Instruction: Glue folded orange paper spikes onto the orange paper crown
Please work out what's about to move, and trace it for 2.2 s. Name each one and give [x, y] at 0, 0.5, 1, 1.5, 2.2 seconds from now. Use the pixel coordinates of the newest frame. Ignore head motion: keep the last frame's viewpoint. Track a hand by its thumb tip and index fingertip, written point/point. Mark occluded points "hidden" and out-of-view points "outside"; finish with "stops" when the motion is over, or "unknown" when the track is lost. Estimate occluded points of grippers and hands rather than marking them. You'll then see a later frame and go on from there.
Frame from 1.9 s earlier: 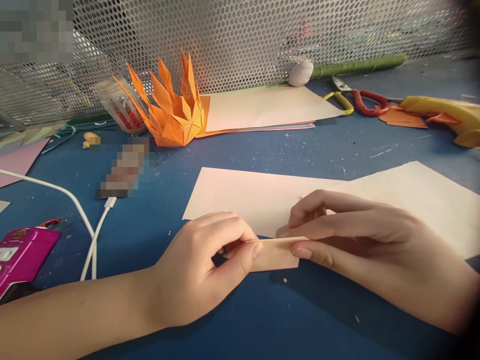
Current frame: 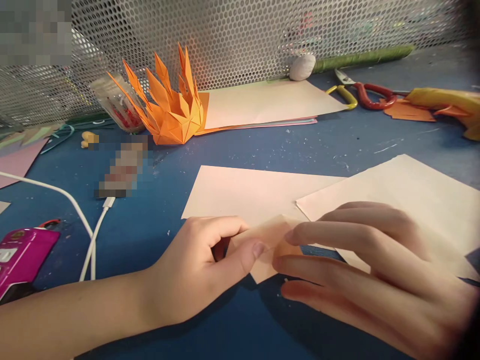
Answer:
small folded pale orange paper: [269, 248] [273, 246] [274, 246] [274, 233] [274, 236]
left hand: [260, 242]/[234, 272] [260, 235]/[264, 266] [259, 242]/[281, 239] [257, 238]/[276, 233] [256, 251]/[268, 239]
right hand: [302, 270]/[280, 265] [324, 274]/[284, 273] [312, 271]/[270, 262] [294, 249]/[314, 245] [293, 233]/[298, 231]

